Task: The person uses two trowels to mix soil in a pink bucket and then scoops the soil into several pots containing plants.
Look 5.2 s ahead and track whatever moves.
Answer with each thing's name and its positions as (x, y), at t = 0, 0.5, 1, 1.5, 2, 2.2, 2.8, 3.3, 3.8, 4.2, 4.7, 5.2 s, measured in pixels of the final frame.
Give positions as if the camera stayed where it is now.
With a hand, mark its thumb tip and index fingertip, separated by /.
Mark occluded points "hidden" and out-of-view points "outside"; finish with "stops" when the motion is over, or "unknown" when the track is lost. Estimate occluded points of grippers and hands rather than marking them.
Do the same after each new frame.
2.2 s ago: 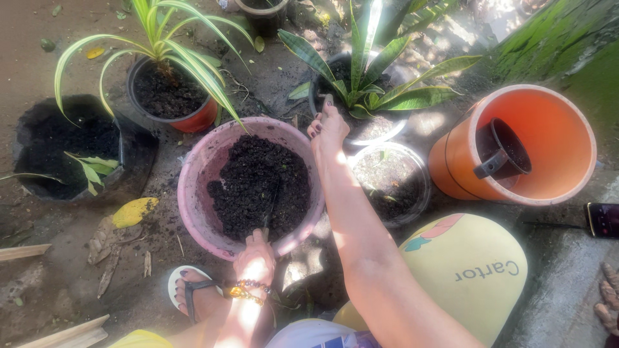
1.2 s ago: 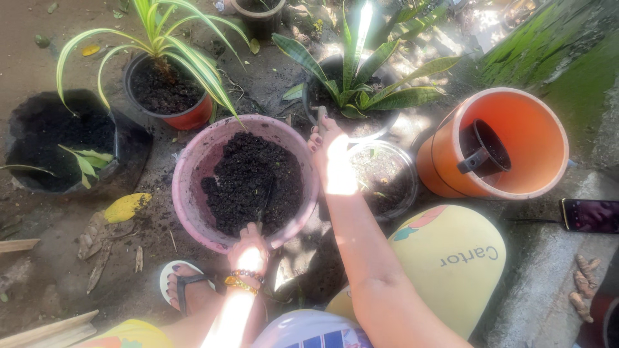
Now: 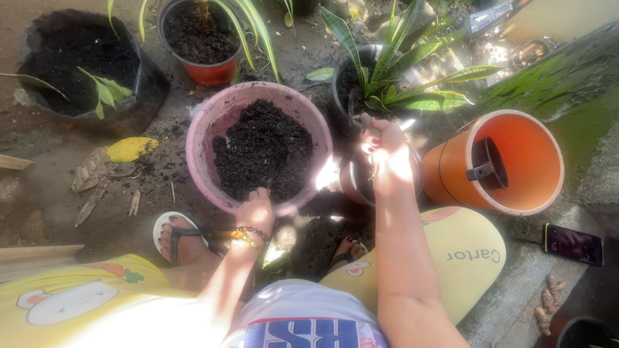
narrow-bladed hand trowel: (272, 176) (279, 169) (276, 169) (266, 156) (252, 158) (261, 152) (334, 96) (348, 88) (393, 51) (423, 26) (410, 38) (414, 36)
wide rusty hand trowel: (358, 111) (355, 81) (346, 80) (335, 123) (316, 155) (315, 150) (369, 122) (461, 99) (459, 99) (450, 94) (439, 98) (440, 97)
left hand: (268, 210)/(262, 195) (270, 195)/(265, 191) (267, 195)/(260, 190) (261, 177)/(254, 175) (250, 183)/(242, 177) (259, 174)/(251, 169) (313, 118)/(312, 111) (324, 98)/(319, 99) (360, 16)/(356, 22) (391, 29)/(387, 25) (377, 47)/(367, 41) (379, 52)/(366, 48)
right hand: (374, 122)/(364, 119) (366, 88)/(365, 87) (352, 86)/(347, 88) (334, 154)/(337, 144) (316, 191)/(322, 185) (321, 181)/(329, 182) (381, 163)/(385, 152) (446, 147)/(449, 146) (450, 146)/(450, 142) (447, 136)/(444, 142) (439, 144)/(437, 142) (435, 143)/(436, 146)

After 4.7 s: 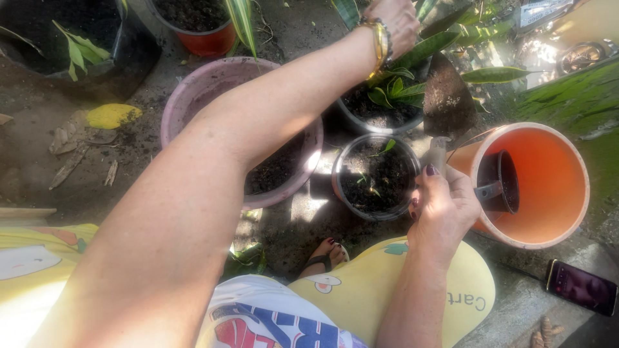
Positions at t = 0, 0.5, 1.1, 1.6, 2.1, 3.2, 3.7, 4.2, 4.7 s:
narrow-bladed hand trowel: (435, 27) (439, 25) (405, 35) (366, 47) (356, 56) hidden hidden hidden hidden
wide rusty hand trowel: (445, 113) (446, 112) (461, 115) (461, 117) (461, 113) (464, 116) (462, 119) (454, 114) (455, 114)
left hand: (394, 33)/(383, 24) (394, 40)/(380, 33) (387, 19)/(384, 16) (324, 55)/(320, 52) (321, 70)/(313, 67) (331, 97)/(324, 96) (329, 92)/(324, 87) (331, 76)/(332, 69) (334, 58)/(332, 52)
right hand: (434, 169)/(432, 166) (429, 167)/(431, 170) (440, 170)/(443, 169) (443, 171)/(445, 168) (441, 169)/(444, 166) (451, 168)/(447, 165) (445, 174)/(444, 172) (441, 170)/(437, 167) (441, 166)/(438, 164)

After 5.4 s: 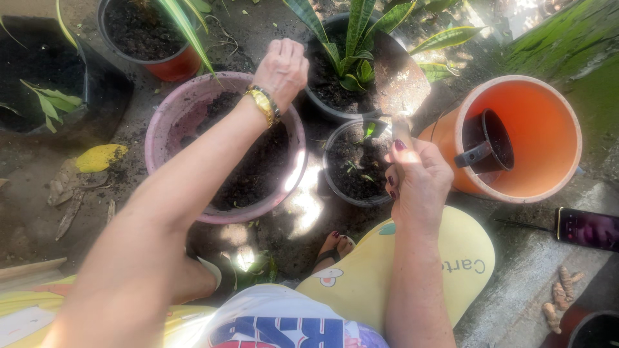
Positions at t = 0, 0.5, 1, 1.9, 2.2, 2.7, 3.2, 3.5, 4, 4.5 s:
narrow-bladed hand trowel: hidden hidden (234, 124) (187, 168) (185, 169) (187, 144) (188, 155) (195, 160) (205, 153) (208, 157)
wide rusty hand trowel: (399, 94) (408, 100) (394, 90) (258, 161) (218, 161) (233, 155) (244, 151) (245, 150) (250, 150) (309, 134)
left hand: (291, 66)/(287, 65) (278, 112)/(275, 107) (210, 150)/(209, 148) (185, 191)/(184, 188) (187, 195)/(187, 191) (179, 171)/(179, 172) (179, 175)/(180, 176) (185, 178)/(187, 181) (194, 174)/(193, 172) (197, 174)/(196, 173)
right hand: (400, 143)/(398, 144) (408, 148)/(403, 147) (392, 164)/(396, 160) (263, 178)/(270, 172) (224, 174)/(233, 173) (245, 175)/(250, 174) (261, 177)/(261, 171) (264, 175)/(263, 167) (264, 172)/(266, 172) (323, 161)/(320, 159)

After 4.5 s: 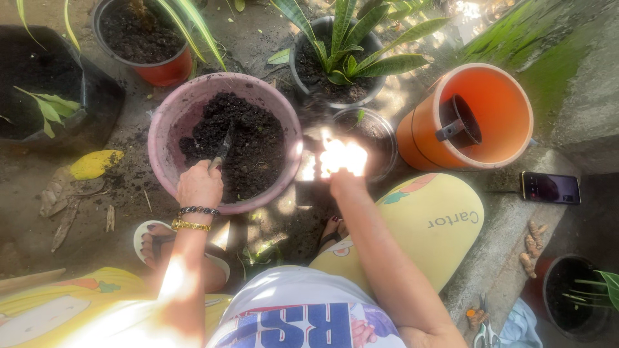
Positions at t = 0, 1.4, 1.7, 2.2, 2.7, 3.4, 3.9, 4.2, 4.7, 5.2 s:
narrow-bladed hand trowel: (224, 148) (252, 141) (253, 145) (251, 146) (242, 149) (241, 160) stops
wide rusty hand trowel: (318, 120) (356, 126) (349, 126) (363, 122) (382, 109) (380, 98) (389, 89) (380, 93) (362, 107) (364, 119)
left hand: (216, 164)/(213, 165) (235, 161)/(230, 155) (237, 166)/(233, 160) (238, 162)/(235, 160) (235, 165)/(233, 169) (233, 173)/(230, 174) (229, 175)/(227, 174) (230, 174)/(227, 173) stops
right hand: (332, 143)/(329, 142) (370, 94)/(365, 103) (365, 82)/(359, 92) (373, 76)/(372, 87) (396, 66)/(396, 77) (392, 81)/(396, 80) (402, 85)/(403, 85) (394, 91)/(397, 89) (384, 71)/(383, 71) (385, 83)/(379, 80)

